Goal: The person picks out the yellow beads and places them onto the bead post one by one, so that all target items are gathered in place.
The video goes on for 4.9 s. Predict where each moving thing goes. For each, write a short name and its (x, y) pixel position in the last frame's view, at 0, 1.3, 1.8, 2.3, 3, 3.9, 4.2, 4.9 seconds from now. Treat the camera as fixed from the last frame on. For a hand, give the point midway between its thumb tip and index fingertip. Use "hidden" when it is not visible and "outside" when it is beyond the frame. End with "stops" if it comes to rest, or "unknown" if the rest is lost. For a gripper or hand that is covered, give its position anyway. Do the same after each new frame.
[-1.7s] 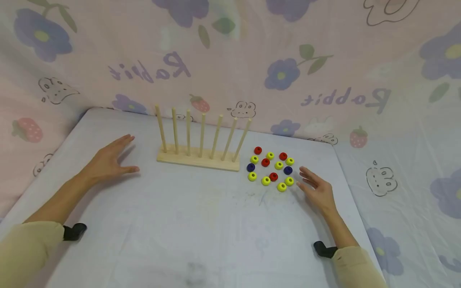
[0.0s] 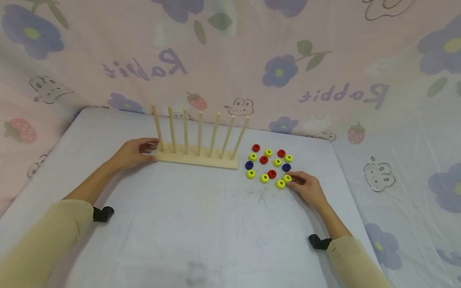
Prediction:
yellow bead: (287, 178) (289, 157) (282, 147) (277, 135) (263, 118) (235, 103) (224, 101) (201, 96)
right hand: (290, 179) (291, 157) (285, 147) (279, 136) (265, 118) (236, 104) (224, 101) (202, 96)

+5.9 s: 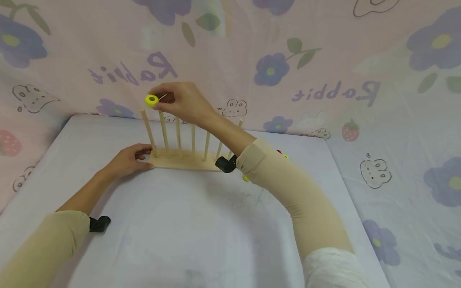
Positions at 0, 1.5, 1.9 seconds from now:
yellow bead: (151, 100) (142, 112) (155, 155)
right hand: (152, 101) (142, 113) (145, 110)

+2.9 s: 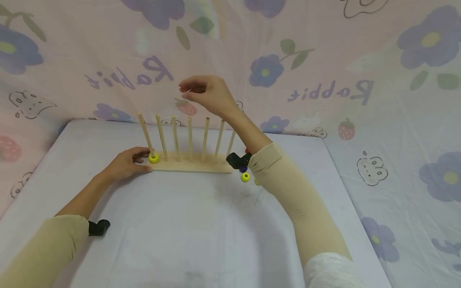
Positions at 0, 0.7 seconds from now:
right hand: (182, 89) (225, 92)

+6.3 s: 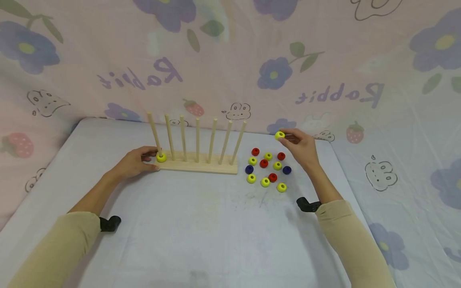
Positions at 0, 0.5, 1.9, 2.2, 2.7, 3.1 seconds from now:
yellow bead: (279, 135) (272, 128) (227, 106) (208, 106) (183, 105) (167, 101)
right hand: (283, 136) (274, 128) (228, 107) (210, 106) (184, 105) (169, 100)

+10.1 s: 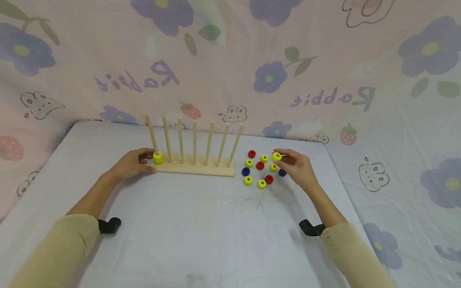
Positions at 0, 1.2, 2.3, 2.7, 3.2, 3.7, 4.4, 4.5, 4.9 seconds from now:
yellow bead: (277, 157) (258, 125) (226, 109) (213, 109) (193, 106) (179, 104) (157, 104) (154, 104) (147, 107)
right hand: (278, 158) (257, 126) (225, 111) (211, 110) (192, 106) (177, 103) (154, 104) (152, 105) (146, 108)

